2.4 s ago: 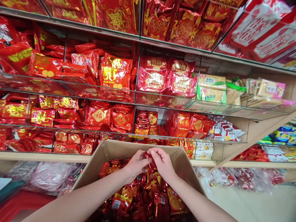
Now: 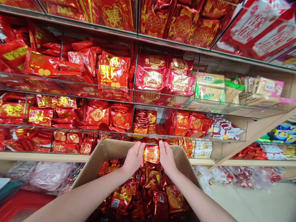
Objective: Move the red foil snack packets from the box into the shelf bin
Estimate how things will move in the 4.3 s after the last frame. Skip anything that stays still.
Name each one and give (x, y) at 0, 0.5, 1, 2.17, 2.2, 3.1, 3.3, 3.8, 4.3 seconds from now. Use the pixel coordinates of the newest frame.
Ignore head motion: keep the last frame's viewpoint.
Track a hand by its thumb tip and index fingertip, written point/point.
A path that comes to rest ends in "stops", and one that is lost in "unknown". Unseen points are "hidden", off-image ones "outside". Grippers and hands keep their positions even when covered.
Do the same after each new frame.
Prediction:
red foil packet with gold emblem: (151, 154) (149, 122) (141, 129) hidden hidden hidden hidden hidden hidden
red foil packet with gold emblem: hidden hidden hidden hidden hidden (145, 167) (142, 170) (144, 160) (144, 146)
left hand: (144, 143)/(143, 151) (136, 140)/(138, 146) (139, 142)/(136, 150) (137, 157)/(137, 157) (136, 158)/(137, 158) (135, 162)/(136, 160) (137, 160)/(136, 159) (145, 147)/(141, 153) (135, 137)/(137, 138)
right hand: (160, 143)/(158, 147) (153, 125)/(155, 123) (145, 129)/(145, 123) (160, 172)/(159, 167) (161, 174)/(159, 167) (148, 169)/(150, 165) (148, 166)/(148, 167) (150, 148)/(147, 154) (150, 145)/(150, 140)

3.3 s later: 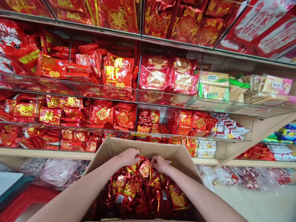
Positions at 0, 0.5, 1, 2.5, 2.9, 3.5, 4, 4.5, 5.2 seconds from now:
red foil packet with gold emblem: (145, 168) (148, 157) (147, 144) (144, 125) hidden hidden hidden hidden hidden
red and yellow foil packet: hidden hidden hidden hidden hidden (154, 170) (148, 152) (152, 153) (151, 145)
left hand: (140, 158)/(140, 157) (148, 145)/(144, 151) (139, 135)/(141, 136) (144, 137)/(144, 123) (144, 151)/(147, 136) (143, 146)/(148, 143) (151, 158)/(151, 151) (149, 145)/(146, 149) (153, 151)/(153, 146)
right hand: (151, 164)/(151, 165) (153, 146)/(151, 152) (153, 143)/(153, 138) (147, 128)/(147, 118) (148, 171)/(147, 161) (151, 172)/(154, 170) (155, 145)/(154, 150) (159, 141)/(162, 149) (153, 148)/(152, 144)

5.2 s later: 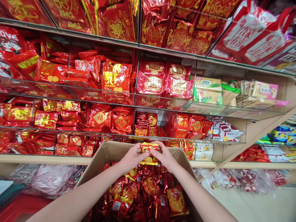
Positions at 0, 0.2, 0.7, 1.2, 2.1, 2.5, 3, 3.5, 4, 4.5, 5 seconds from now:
red and yellow foil packet: (149, 149) (151, 143) (154, 125) (152, 121) (152, 119) hidden hidden hidden hidden hidden hidden
red and yellow foil packet: (132, 173) (132, 173) (132, 173) (132, 173) (132, 173) (132, 173) (134, 169) (143, 166) (149, 153) stops
left hand: (150, 154)/(151, 150) (146, 146)/(146, 143) (136, 142)/(137, 143) (136, 141)/(139, 142) (137, 141)/(139, 142) (136, 141)/(138, 142) (133, 175)/(135, 160) (139, 167)/(146, 162) (146, 146)/(147, 149) (142, 143)/(143, 149) (143, 142)/(144, 148)
right hand: (150, 151)/(150, 148) (152, 146)/(152, 140) (155, 127)/(156, 122) (155, 123)/(156, 118) (149, 125)/(156, 115) (156, 120)/(156, 117) (148, 171)/(147, 173) (142, 165)/(141, 161) (157, 142)/(157, 148) stops

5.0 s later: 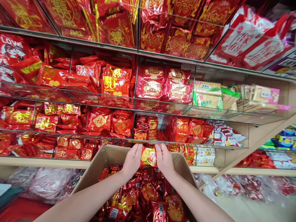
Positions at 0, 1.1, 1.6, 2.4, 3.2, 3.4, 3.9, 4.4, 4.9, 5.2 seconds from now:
red and yellow foil packet: (148, 157) (158, 127) (153, 123) (153, 124) hidden hidden hidden hidden hidden hidden
red and yellow foil packet: hidden hidden hidden hidden hidden hidden hidden (134, 169) (145, 169) (147, 164)
left hand: (142, 146)/(143, 153) (137, 145)/(137, 149) (137, 144)/(138, 148) (137, 144)/(138, 149) (135, 171)/(133, 170) unknown
right hand: (157, 147)/(158, 153) (159, 127)/(162, 120) (155, 129)/(157, 121) (152, 131)/(159, 121) (148, 183)/(147, 180) (148, 190)/(147, 184) (151, 190)/(150, 183) (147, 160)/(144, 167) (149, 155)/(147, 164) (153, 152)/(150, 160)

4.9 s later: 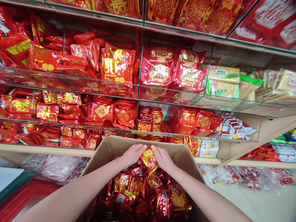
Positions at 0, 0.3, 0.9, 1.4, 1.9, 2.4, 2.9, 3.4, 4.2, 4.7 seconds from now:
red and yellow foil packet: (149, 159) (151, 155) (153, 151) (152, 150) (161, 123) (157, 116) (157, 115) (157, 115) hidden hidden
red foil packet with gold emblem: hidden hidden hidden hidden hidden hidden hidden (145, 162) (153, 150) (152, 149)
left hand: (149, 146)/(147, 154) (148, 141)/(149, 150) (151, 146)/(148, 146) (145, 137)/(146, 144) (145, 140)/(147, 146) (150, 150)/(148, 157) (149, 159)/(148, 161) (146, 156)/(147, 158) (151, 147)/(150, 147) (147, 139)/(147, 142)
right hand: (153, 146)/(151, 154) (157, 143)/(154, 151) (158, 143)/(157, 150) (159, 142)/(156, 148) (164, 123)/(165, 118) (158, 122)/(161, 111) (158, 122)/(161, 110) (159, 122)/(163, 110) (160, 136)/(158, 136) (161, 138)/(156, 143)

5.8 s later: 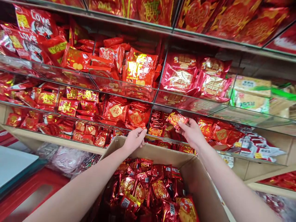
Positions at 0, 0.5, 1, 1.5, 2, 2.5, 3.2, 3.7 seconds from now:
red foil packet with gold emblem: (160, 190) (160, 190) (160, 190) (160, 190) (157, 185) (160, 168) (162, 158) (160, 155)
left hand: (146, 131)/(145, 137) (146, 133)/(145, 138) (145, 134)/(145, 138) (147, 133)/(146, 137) (147, 134)/(147, 137) (161, 165)/(162, 158) (163, 153)/(162, 150) (159, 143)/(158, 145)
right hand: (178, 122)/(181, 119) (160, 106)/(162, 104) (158, 108)/(161, 108) (171, 125)/(171, 126) (153, 198)/(154, 188) (160, 154)/(162, 160) (162, 162)/(161, 155) (165, 153)/(165, 152)

